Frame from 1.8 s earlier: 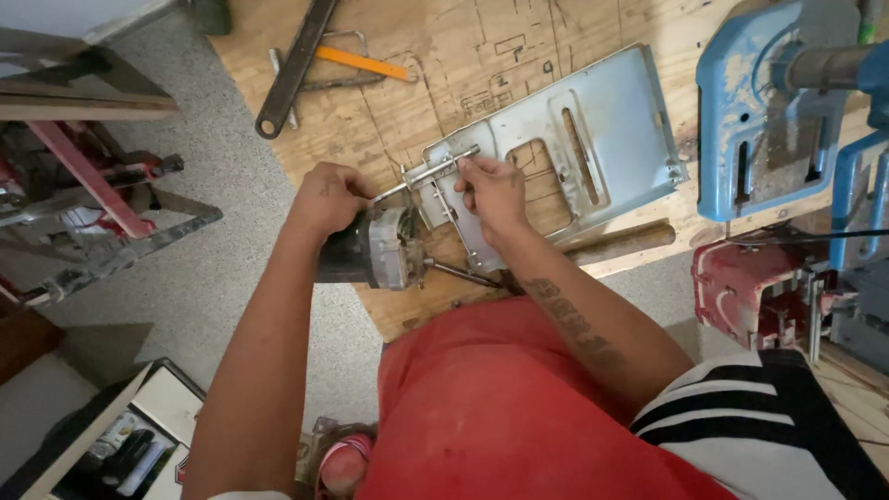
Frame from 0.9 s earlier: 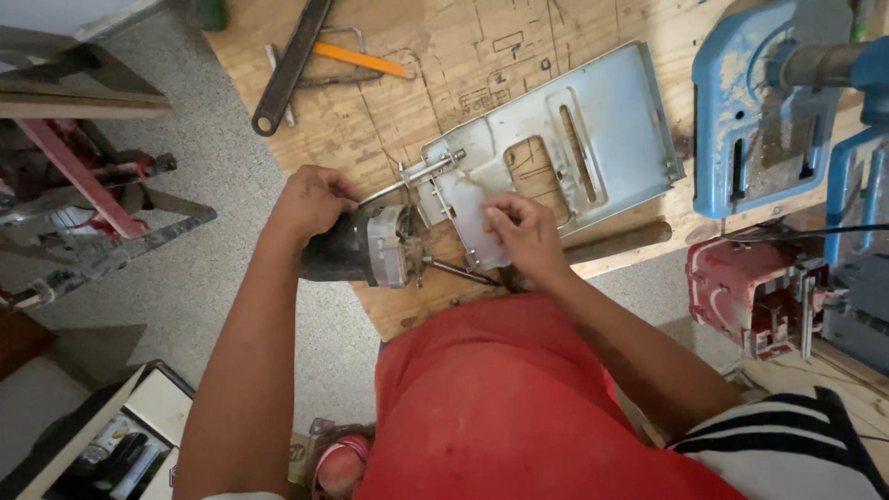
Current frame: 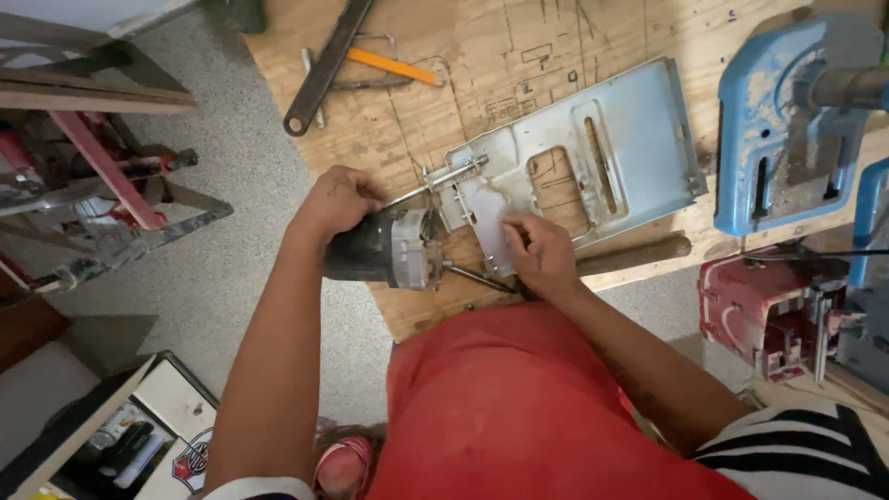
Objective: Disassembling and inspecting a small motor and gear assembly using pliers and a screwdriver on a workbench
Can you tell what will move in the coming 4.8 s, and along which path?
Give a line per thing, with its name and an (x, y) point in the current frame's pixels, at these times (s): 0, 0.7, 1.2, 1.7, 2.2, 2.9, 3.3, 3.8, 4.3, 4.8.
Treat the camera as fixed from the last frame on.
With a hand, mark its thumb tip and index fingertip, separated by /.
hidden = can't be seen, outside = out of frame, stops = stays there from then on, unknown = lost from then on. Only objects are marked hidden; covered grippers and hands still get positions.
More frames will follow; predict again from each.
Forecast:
black and grey motor with gear assembly: (383, 250) (383, 250) (380, 246) (390, 270) (400, 277) (387, 282) stops
left hand: (382, 208)/(386, 199) (374, 208)/(354, 184) (384, 294)/(385, 212) (401, 319)/(392, 243) (415, 330)/(393, 260) (386, 209)/(385, 204) (376, 203)/(379, 192) (369, 206)/(372, 199) (378, 202)/(380, 195) (377, 202)/(382, 184)
right hand: (506, 226)/(501, 221) (506, 228)/(504, 226) (505, 234)/(502, 228) (506, 229)/(503, 225) (513, 235)/(514, 229) (481, 361)/(481, 358) (518, 252)/(515, 241) (485, 225)/(485, 217) (478, 233)/(481, 225) (449, 374)/(450, 372)

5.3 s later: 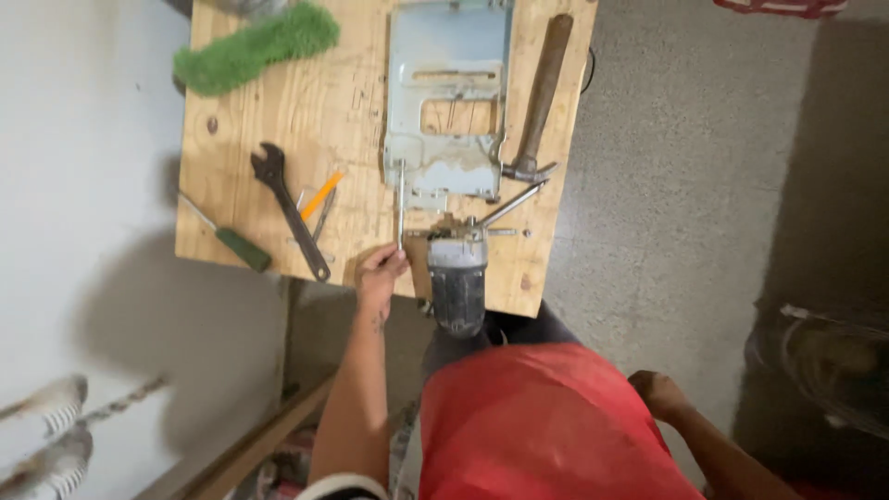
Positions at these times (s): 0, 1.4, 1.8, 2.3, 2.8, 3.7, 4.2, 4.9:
silver metal rod with nuts: (401, 206) (397, 177) (397, 179) (399, 170) (397, 90) (585, 361) (737, 377) outside
left hand: (401, 254)/(397, 245) (404, 230)/(396, 225) (413, 152)/(387, 167) (402, 146)/(395, 158) (398, 57)/(395, 80) (562, 361)/(576, 347) (729, 380)/(724, 370) outside
right hand: (627, 393)/(625, 389) (523, 387)/(523, 385) (523, 380)/(524, 382) (527, 385)/(528, 384) (529, 390)/(529, 388) (588, 407)/(584, 406) (651, 430)/(643, 424) outside

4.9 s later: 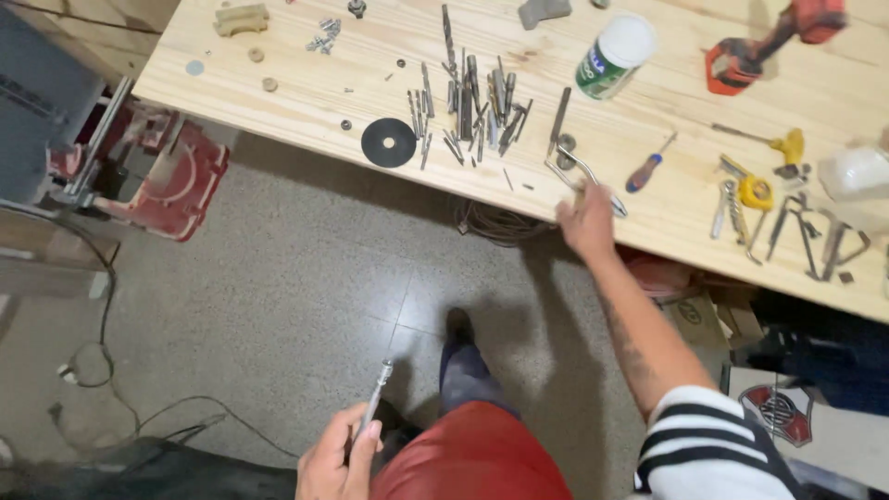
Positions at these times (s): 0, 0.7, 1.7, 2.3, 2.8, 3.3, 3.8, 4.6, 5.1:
silver metal rod with nuts: (368, 414) (473, 261) (420, 296) (330, 454) outside outside outside outside outside
silver pliers: (586, 178) (565, 185) (504, 276) (425, 417) (334, 398) (271, 384) (224, 374) (206, 389) (220, 391)
left hand: (372, 429)/(373, 408) (477, 268)/(484, 273) (434, 293)/(436, 321) (344, 451)/(357, 472) outside outside outside outside outside
right hand: (564, 203)/(578, 184) (578, 202)/(572, 199) (548, 252)/(507, 254) (445, 413)/(464, 388) unknown

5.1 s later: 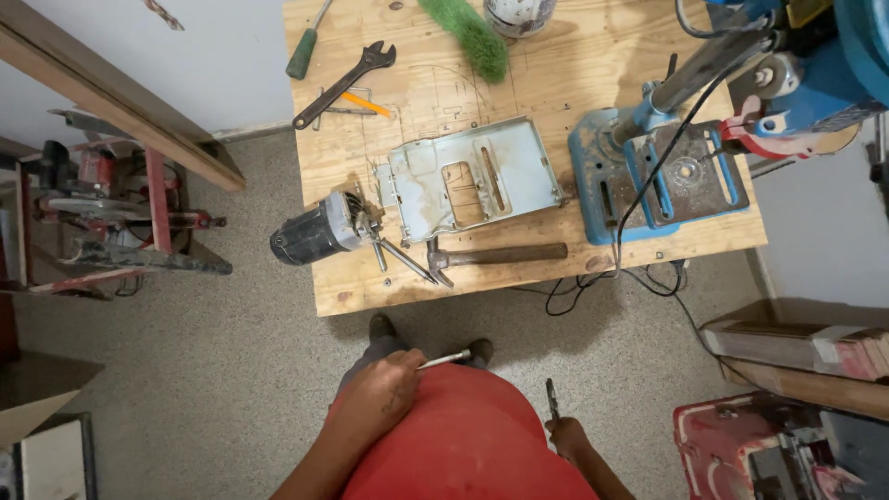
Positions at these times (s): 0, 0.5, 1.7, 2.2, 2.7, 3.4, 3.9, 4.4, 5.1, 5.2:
silver metal rod with nuts: (431, 364) (424, 352) (440, 351) (437, 352) (430, 356) (420, 371) (407, 397) (394, 367) (408, 387) (408, 388)
silver pliers: (554, 410) (552, 406) (500, 358) (497, 359) (487, 365) (480, 376) (477, 393) (515, 349) (492, 376) (490, 376)
left hand: (420, 372)/(415, 380) (411, 369)/(415, 368) (425, 370)/(431, 336) (384, 379)/(423, 338) (419, 378)/(411, 347) (399, 390)/(399, 363) (395, 411)/(410, 420) (380, 398)/(377, 375) (386, 412)/(400, 395) (388, 413)/(407, 394)
right hand: (555, 436)/(553, 438) (548, 423)/(550, 428) (503, 393)/(477, 359) (498, 396)/(473, 374) (483, 399)/(472, 381) (479, 404)/(472, 390) (477, 401)/(464, 385) (501, 377)/(494, 372) (477, 419)/(483, 431) (478, 422)/(480, 431)

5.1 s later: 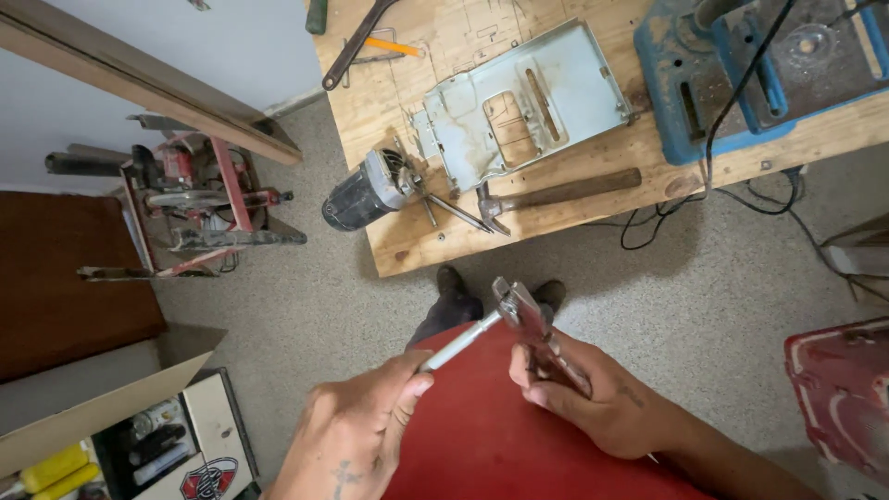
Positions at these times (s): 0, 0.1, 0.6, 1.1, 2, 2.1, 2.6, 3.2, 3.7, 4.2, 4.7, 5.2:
silver metal rod with nuts: (444, 354) (442, 356) (444, 367) (439, 371) (432, 360) (431, 355) (429, 353) (433, 321) (456, 365) (452, 332) (463, 377) (447, 342)
silver pliers: (539, 335) (537, 335) (537, 344) (531, 341) (524, 329) (521, 326) (513, 330) (501, 321) (519, 333) (527, 325) (527, 359) (576, 273)
left hand: (422, 382)/(438, 361) (421, 385)/(444, 361) (419, 397)/(439, 371) (417, 403)/(431, 366) (424, 385)/(409, 403) (425, 379)/(411, 357) (416, 383)/(427, 399) (421, 348)/(407, 341) (456, 392)/(443, 422) (437, 347)/(455, 314) (427, 358)/(456, 338) (461, 332)/(463, 337)
right hand: (524, 382)/(533, 393) (525, 386)/(529, 393) (531, 397)/(528, 403) (534, 386)/(538, 388) (534, 362)/(527, 359) (529, 362)/(525, 361) (517, 363)/(512, 357) (504, 358)/(506, 362) (518, 354)/(512, 351) (520, 354)/(529, 320) (596, 323)/(551, 297) (576, 307)/(561, 287)

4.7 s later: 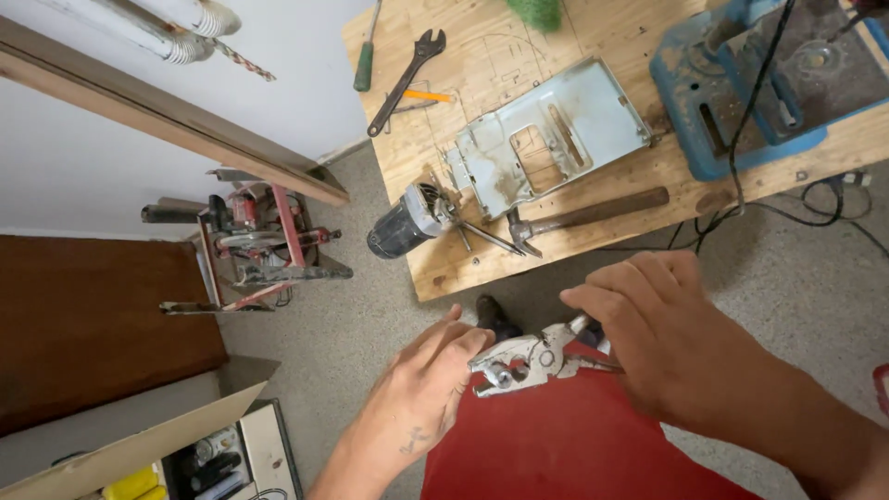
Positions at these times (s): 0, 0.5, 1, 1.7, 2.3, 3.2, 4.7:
silver metal rod with nuts: (492, 372) (479, 349) (523, 344) (480, 331) (390, 333) (386, 353) (376, 392)
silver pliers: (551, 357) (603, 285) (609, 307) (542, 345) (423, 377) (425, 396) (435, 417)
left hand: (459, 356)/(484, 335) (492, 339)/(495, 345) (522, 358)/(531, 342) (459, 350)/(477, 320) (355, 319)/(387, 324) (364, 343)/(386, 345) (344, 378)/(341, 391)
right hand: (616, 322)/(570, 299) (603, 316)/(590, 300) (592, 344)/(587, 338) (530, 376)/(521, 340) (401, 396)/(424, 355) (399, 419)/(397, 409) (439, 413)/(427, 409)

